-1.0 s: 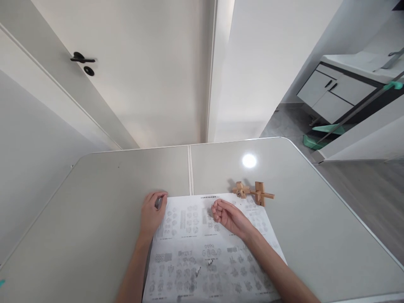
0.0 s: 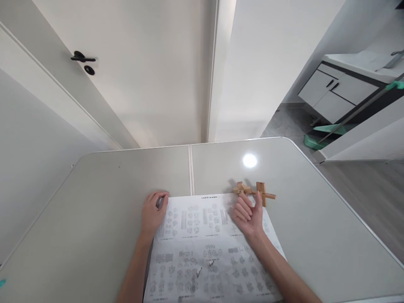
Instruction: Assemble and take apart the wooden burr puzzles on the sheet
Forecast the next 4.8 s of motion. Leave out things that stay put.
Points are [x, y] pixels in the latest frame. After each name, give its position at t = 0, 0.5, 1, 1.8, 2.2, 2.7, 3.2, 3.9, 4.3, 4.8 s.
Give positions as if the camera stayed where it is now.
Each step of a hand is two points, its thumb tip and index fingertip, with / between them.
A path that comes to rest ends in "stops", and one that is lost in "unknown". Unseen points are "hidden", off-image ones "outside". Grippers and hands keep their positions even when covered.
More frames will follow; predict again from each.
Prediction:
flat wooden piece with C-shaped notch: [269, 196] [269, 196] [270, 192] [227, 215] [221, 222] [216, 219] [213, 217] [212, 220] [213, 219] [212, 222]
flat wooden piece with center slot: [261, 191] [261, 191] [263, 192] [225, 217] [220, 223] [215, 219] [210, 216] [210, 215] [209, 211] [207, 213]
left hand: [166, 196]/[168, 196] [167, 196]/[169, 196] [167, 196]/[169, 196] [214, 234]/[208, 203] [228, 241]/[218, 200] [217, 223]/[212, 201] [216, 225]/[206, 197] [212, 227]/[207, 201] [209, 224]/[206, 200] [203, 222]/[207, 205]
right hand: [255, 191]/[251, 209] [265, 189]/[262, 205] [259, 187]/[258, 205] [214, 221]/[218, 227] [213, 227]/[210, 216] [213, 220]/[211, 210] [219, 213]/[218, 222] [216, 216]/[217, 224] [216, 215]/[217, 222] [213, 218]/[215, 224]

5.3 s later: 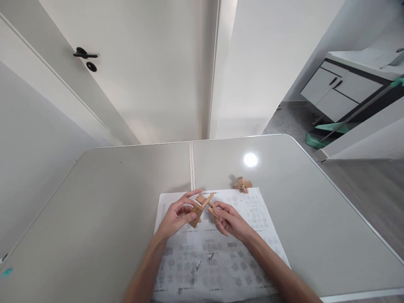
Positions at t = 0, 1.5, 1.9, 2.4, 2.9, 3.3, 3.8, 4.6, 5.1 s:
flat wooden piece with C-shaped notch: [209, 207] [208, 209] [210, 216] [210, 220] [199, 222] [190, 235] [185, 222] [177, 217] [177, 217]
flat wooden piece with center slot: [206, 201] [206, 206] [206, 216] [198, 221] [181, 221] [179, 218] [180, 216] [174, 210] [174, 210]
flat notched wooden piece: [196, 216] [177, 200] [170, 203] stops
left hand: [197, 212]/[197, 211] [187, 203]/[184, 194] [211, 243]/[207, 199] [201, 243]/[197, 203] [180, 239]/[186, 209] [176, 234]/[188, 210] [191, 229]/[185, 200] [168, 220]/[166, 202] [159, 217]/[157, 204]
right hand: [214, 208]/[215, 214] [214, 211]/[218, 217] [213, 217]/[217, 221] [215, 217]/[223, 224] [205, 220]/[218, 227] [195, 226]/[205, 233] [189, 208]/[195, 212] [239, 240]/[240, 246] [248, 240]/[246, 245]

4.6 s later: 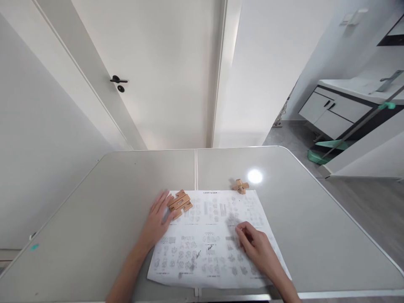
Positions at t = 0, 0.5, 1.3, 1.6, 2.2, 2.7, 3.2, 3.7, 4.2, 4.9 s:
pale notched wooden block: [241, 186] [241, 186] [241, 186] [241, 186] [217, 196] [199, 208] [199, 218] [201, 217] [200, 221] [199, 211]
left hand: [174, 211]/[173, 194] [166, 207]/[164, 197] [165, 208]/[164, 198] [164, 208]/[163, 198] [173, 207]/[175, 199] [196, 212]/[203, 202] [201, 229]/[204, 210] [206, 229]/[200, 206] [203, 233]/[202, 216] [189, 230]/[189, 213]
right hand: [235, 230]/[237, 237] [244, 231]/[243, 239] [241, 212]/[239, 219] [241, 194]/[235, 192] [220, 196]/[220, 212] [201, 214]/[199, 228] [202, 220]/[199, 235] [205, 219]/[202, 223] [204, 223]/[206, 232] [207, 211]/[206, 220]

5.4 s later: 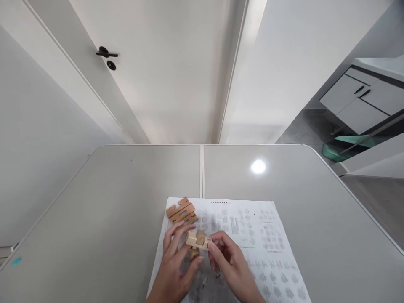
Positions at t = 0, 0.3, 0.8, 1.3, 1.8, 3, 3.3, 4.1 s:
pale notched wooden block: [199, 243] [195, 258] [190, 282] [194, 254] [189, 248] [180, 254] stops
pale notched wooden block: [199, 237] [195, 250] [188, 266] [168, 249] [171, 253] stops
pale notched wooden block: [195, 253] [195, 253] [195, 253] [195, 253] [193, 242] [186, 247] stops
left hand: [198, 256]/[200, 250] [185, 253]/[195, 244] [179, 259]/[188, 252] [173, 253]/[165, 269] [175, 257]/[163, 278] [161, 195]/[156, 206] [163, 196]/[159, 206] [165, 196]/[160, 206]
right hand: [210, 242]/[207, 250] [205, 249]/[203, 262] [199, 266]/[203, 282] [202, 256]/[204, 264] [198, 252]/[203, 257] [233, 214]/[233, 219] stops

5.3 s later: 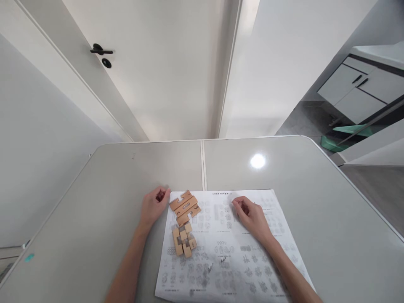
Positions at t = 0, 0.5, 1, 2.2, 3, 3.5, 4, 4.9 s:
flat wooden piece with C-shaped notch: [189, 215] [189, 215] [189, 215] [192, 212] [195, 210] [201, 210] [204, 214] [203, 215]
flat wooden piece with center slot: [186, 206] [186, 206] [186, 206] [187, 205] [190, 203] [196, 203] [201, 206] [200, 206]
flat notched wooden piece: [181, 199] [181, 199] [181, 199] [184, 197] [188, 194] [193, 193] [200, 195] [197, 198]
pale notched wooden block: [185, 242] [185, 242] [185, 242] [185, 242] [185, 242] [185, 242] [185, 242] [172, 217]
pale notched wooden block: [177, 242] [177, 242] [177, 242] [177, 242] [177, 242] [177, 242] [177, 242] [168, 220]
pale notched wooden block: [191, 236] [191, 236] [191, 236] [191, 236] [191, 236] [191, 236] [191, 236] [178, 214]
left hand: [169, 190]/[165, 199] [170, 190]/[165, 200] [170, 190]/[165, 199] [186, 213]/[182, 204] [189, 211]/[185, 205] [195, 210]/[192, 203] [202, 216]/[201, 206] [179, 216]/[177, 207]

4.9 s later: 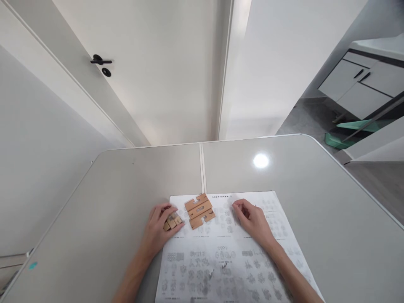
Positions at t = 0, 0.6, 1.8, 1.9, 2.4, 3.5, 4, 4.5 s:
flat wooden piece with C-shaped notch: [203, 219] [203, 219] [216, 236] [216, 237] [218, 237] [220, 212] [222, 213] [226, 219]
flat wooden piece with center slot: [200, 210] [201, 210] [217, 217] [217, 217] [218, 217] [205, 204] [209, 205] [213, 208]
flat notched wooden piece: [196, 202] [199, 201] [219, 203] stops
pale notched wooden block: [172, 222] hidden [169, 212] stops
pale notched wooden block: [166, 226] [164, 215] stops
pale notched wooden block: [177, 219] hidden [175, 209] stops
left hand: [178, 221]/[177, 211] [198, 210]/[196, 204] [209, 213]/[211, 210] [213, 217]/[213, 214] [216, 221]/[215, 216] [201, 209]/[204, 207] [207, 214]/[208, 207] [208, 217]/[211, 205]
right hand: [234, 205]/[234, 211] [234, 207]/[233, 212] [221, 241]/[222, 228] [222, 241]/[222, 230] [222, 243]/[221, 231] [226, 217]/[228, 224] [229, 214]/[232, 223] [229, 230]/[230, 227]

